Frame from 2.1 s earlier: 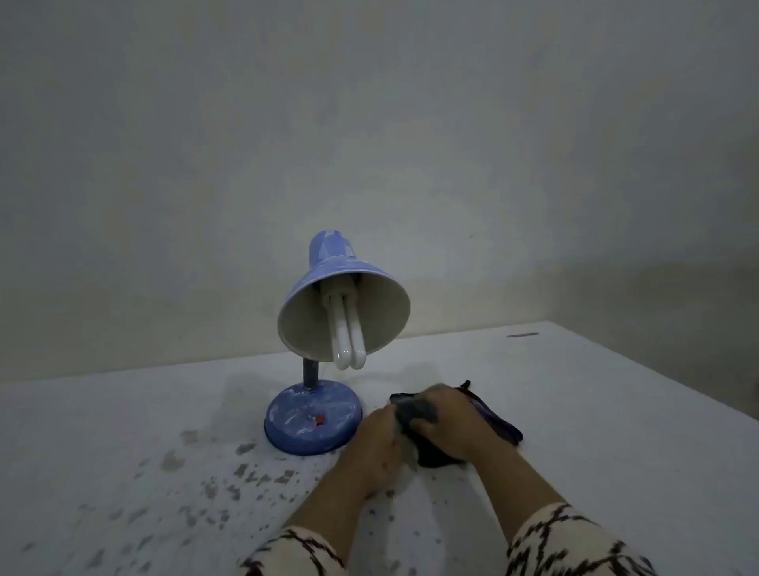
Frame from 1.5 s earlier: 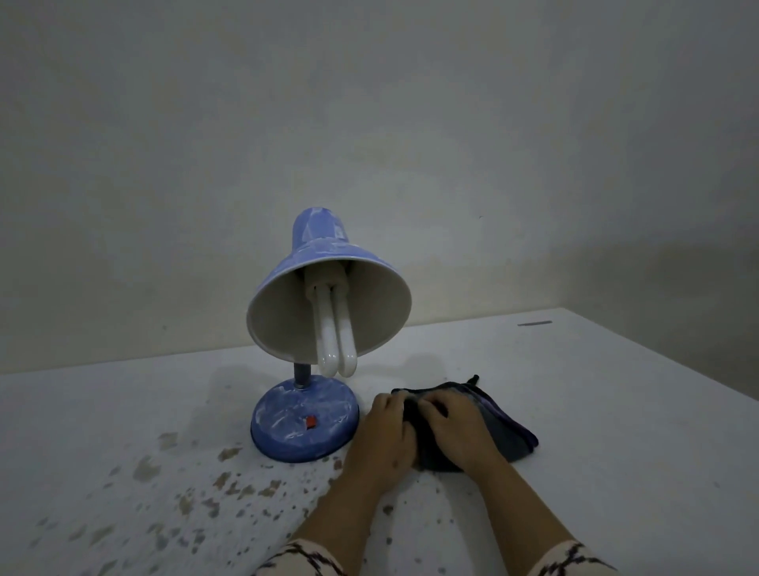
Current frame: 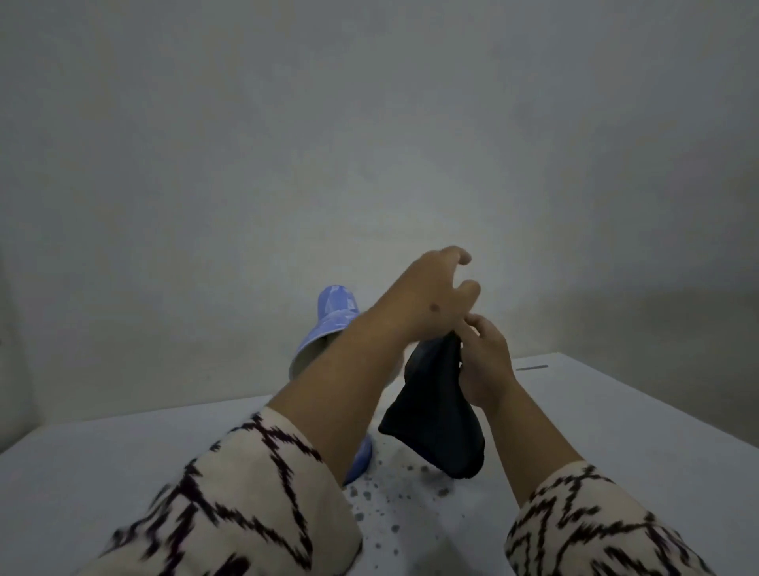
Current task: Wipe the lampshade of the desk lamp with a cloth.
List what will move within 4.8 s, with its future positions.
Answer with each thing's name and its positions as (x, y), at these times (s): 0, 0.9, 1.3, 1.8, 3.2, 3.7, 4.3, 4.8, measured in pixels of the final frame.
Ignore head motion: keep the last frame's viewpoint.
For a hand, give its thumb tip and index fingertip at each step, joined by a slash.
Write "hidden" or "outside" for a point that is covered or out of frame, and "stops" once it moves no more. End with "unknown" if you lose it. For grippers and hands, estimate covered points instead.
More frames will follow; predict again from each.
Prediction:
dark cloth: (435, 406) (391, 400) (383, 403) (390, 405) (393, 413) (398, 410) (400, 413) (390, 407)
left hand: (472, 273)/(468, 248) (333, 282)/(344, 288) (331, 277)/(347, 282) (330, 290)/(349, 288) (325, 294)/(344, 286) (325, 303)/(343, 290) (326, 312)/(338, 296) (325, 320)/(343, 316)
right hand: (451, 315)/(442, 321) (363, 288)/(357, 290) (350, 296)/(332, 294) (356, 301)/(335, 295) (342, 284)/(322, 287) (338, 285)/(320, 292) (341, 282)/(321, 289) (335, 282)/(316, 298)

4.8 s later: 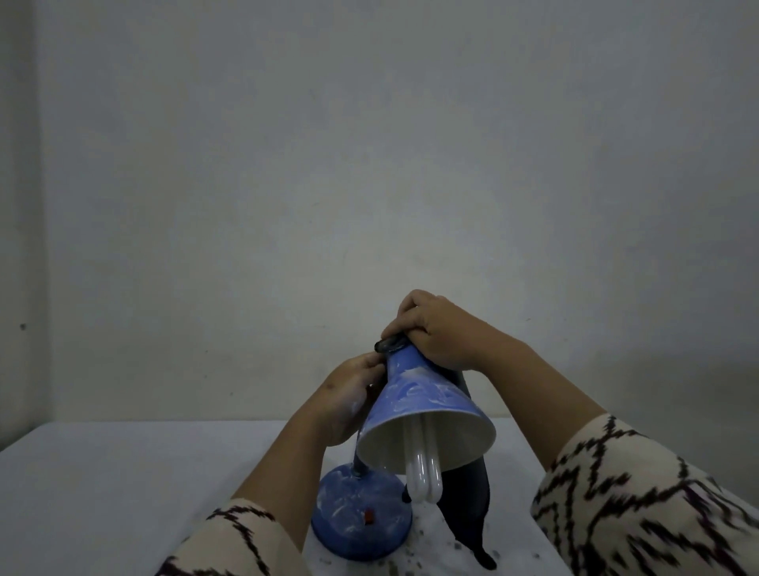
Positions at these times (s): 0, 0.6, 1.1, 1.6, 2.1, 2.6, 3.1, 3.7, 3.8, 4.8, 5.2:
dark cloth: (464, 485) (461, 492) (454, 494) (444, 492) (479, 471) (460, 483) (440, 492) (453, 495) (459, 490) (444, 490) (438, 489)
left hand: (389, 361)/(412, 361) (390, 350)/(415, 356) (392, 338)/(418, 353) (392, 338)/(416, 355) (385, 349)/(403, 368) (388, 362)/(403, 376) (386, 350)/(407, 366) (394, 339)/(411, 362) (396, 338)/(410, 360) (391, 335)/(411, 335) (404, 339)/(416, 338)
right hand: (408, 320)/(382, 335) (423, 330)/(396, 332) (431, 352)/(405, 353) (440, 358)/(421, 340) (417, 316)/(387, 325) (405, 331)/(372, 355) (427, 350)/(395, 365) (460, 386)/(447, 386) (465, 382)/(453, 378) (438, 356)/(423, 344) (441, 367)/(428, 355)

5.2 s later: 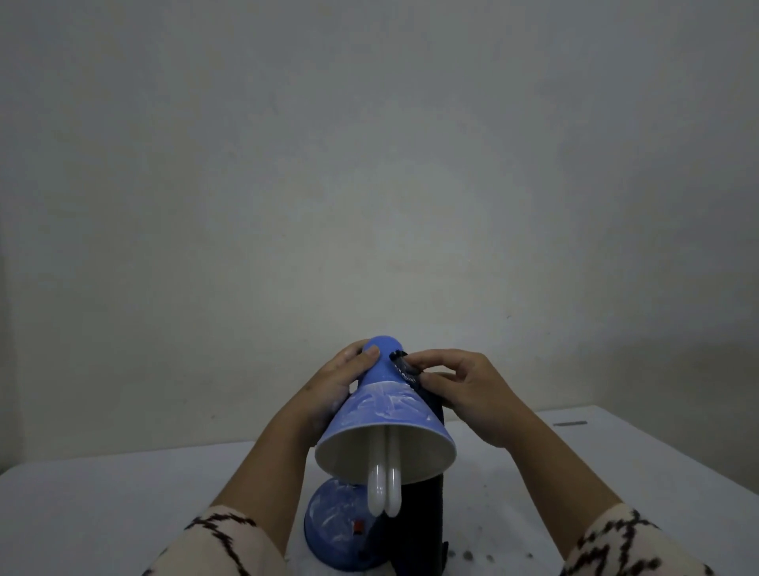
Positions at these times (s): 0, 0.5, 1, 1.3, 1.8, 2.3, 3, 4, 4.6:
dark cloth: (420, 499) (437, 501) (446, 509) (459, 519) (468, 512) (469, 517) (459, 526) (464, 529) (455, 559)
left hand: (379, 348)/(392, 345) (375, 344)/(388, 342) (377, 343)/(388, 341) (375, 344)/(386, 345) (375, 344)/(387, 344) (374, 343)/(385, 344) (376, 344)/(384, 348) (378, 341)/(385, 360) (366, 348)/(378, 366)
right hand: (418, 373)/(402, 362) (420, 383)/(405, 374) (433, 393)/(413, 385) (449, 412)/(427, 404) (436, 397)/(416, 385) (439, 398)/(425, 392) (454, 427)/(435, 398) (439, 404)/(423, 390) (406, 418)/(375, 392)

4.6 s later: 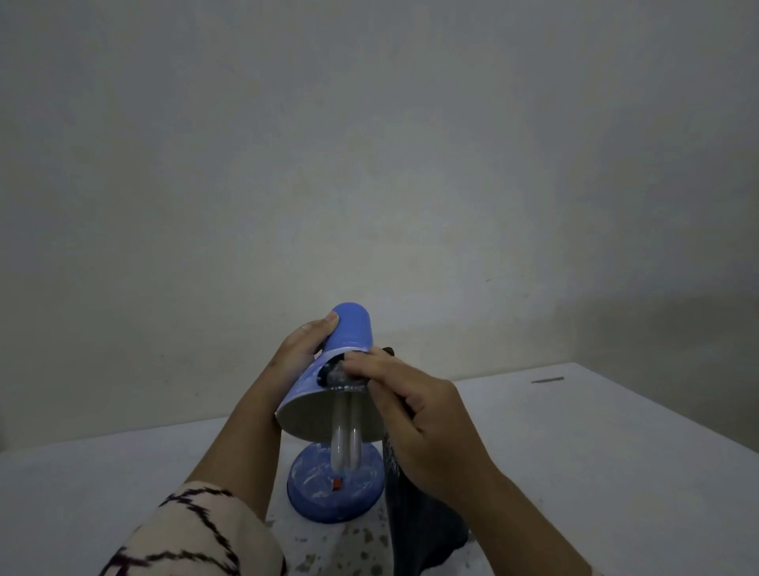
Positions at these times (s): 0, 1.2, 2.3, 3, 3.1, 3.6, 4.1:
dark cloth: (415, 505) (454, 453) (427, 458) (422, 466) (423, 468) (424, 454) (424, 448)
right hand: (367, 378)/(339, 355) (420, 332)/(408, 310) (360, 332)/(343, 325) (370, 345)/(351, 342) (365, 361)/(344, 360) (387, 350)/(369, 346) (359, 323)/(346, 317)

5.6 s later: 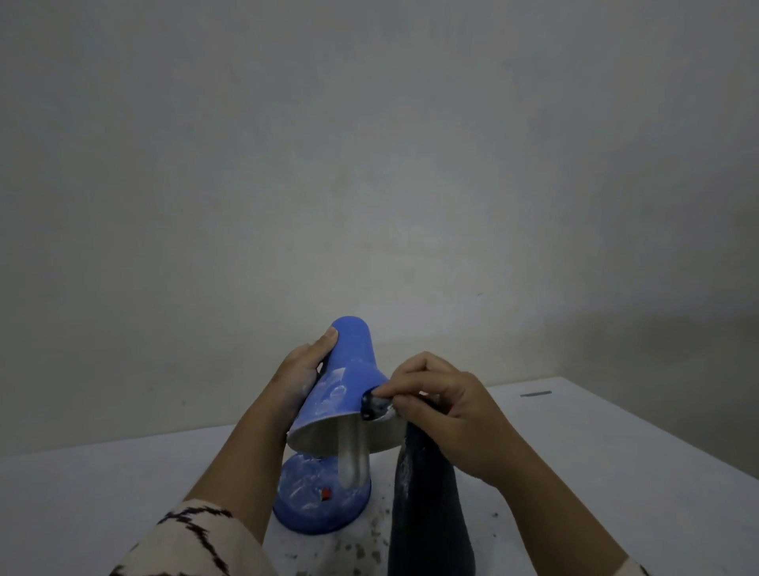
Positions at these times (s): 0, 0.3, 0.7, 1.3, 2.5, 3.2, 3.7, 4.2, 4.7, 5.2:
dark cloth: (427, 496) (428, 481) (420, 462) (410, 452) (405, 452) (417, 473) (445, 498) (434, 506) (327, 516) (286, 519)
left hand: (336, 328)/(353, 345) (334, 325)/(353, 342) (334, 324)/(357, 341) (330, 324)/(357, 341) (326, 326)/(346, 347) (324, 331)/(344, 346) (321, 328)/(341, 341) (317, 330)/(335, 345) (276, 331)/(277, 330) (296, 353)/(298, 336)
right hand: (392, 393)/(370, 393) (398, 374)/(381, 366) (362, 331)/(349, 324) (357, 348)/(339, 346) (368, 355)/(344, 352) (394, 389)/(368, 381) (418, 413)/(391, 406) (395, 400)/(371, 391) (317, 334)/(311, 326) (279, 326)/(277, 328)

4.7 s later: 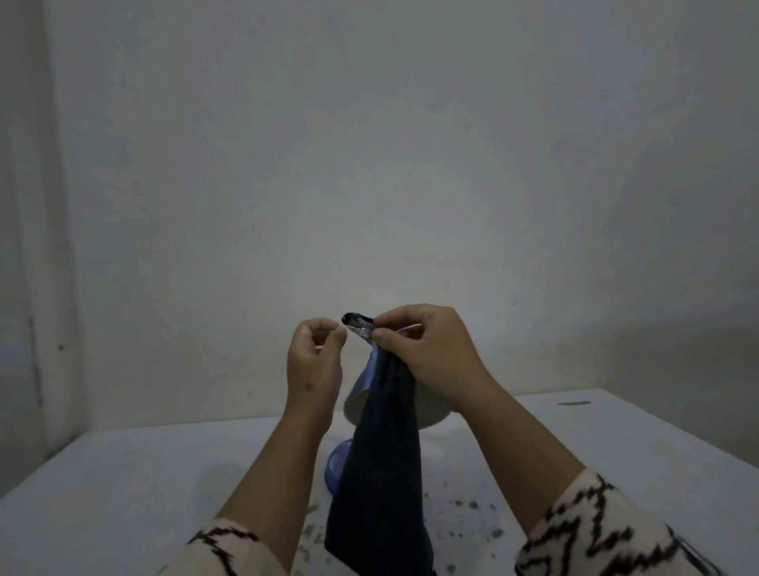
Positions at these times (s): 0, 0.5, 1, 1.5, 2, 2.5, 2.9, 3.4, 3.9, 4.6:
dark cloth: (382, 466) (351, 464) (318, 456) (316, 444) (329, 451) (330, 467) (337, 471) stops
left hand: (339, 326)/(341, 324) (359, 339)/(359, 326) (359, 352)/(331, 308) (330, 335)/(331, 324) (359, 345)/(372, 334) (366, 366)/(379, 344) (363, 371)/(375, 349) (358, 371)/(371, 353) (358, 362)/(367, 340) (364, 360)/(376, 344)
right hand: (374, 326)/(368, 320) (344, 320)/(341, 322) (345, 318)/(325, 316) (401, 319)/(401, 297) (389, 330)/(396, 310) (386, 330)/(391, 308) stops

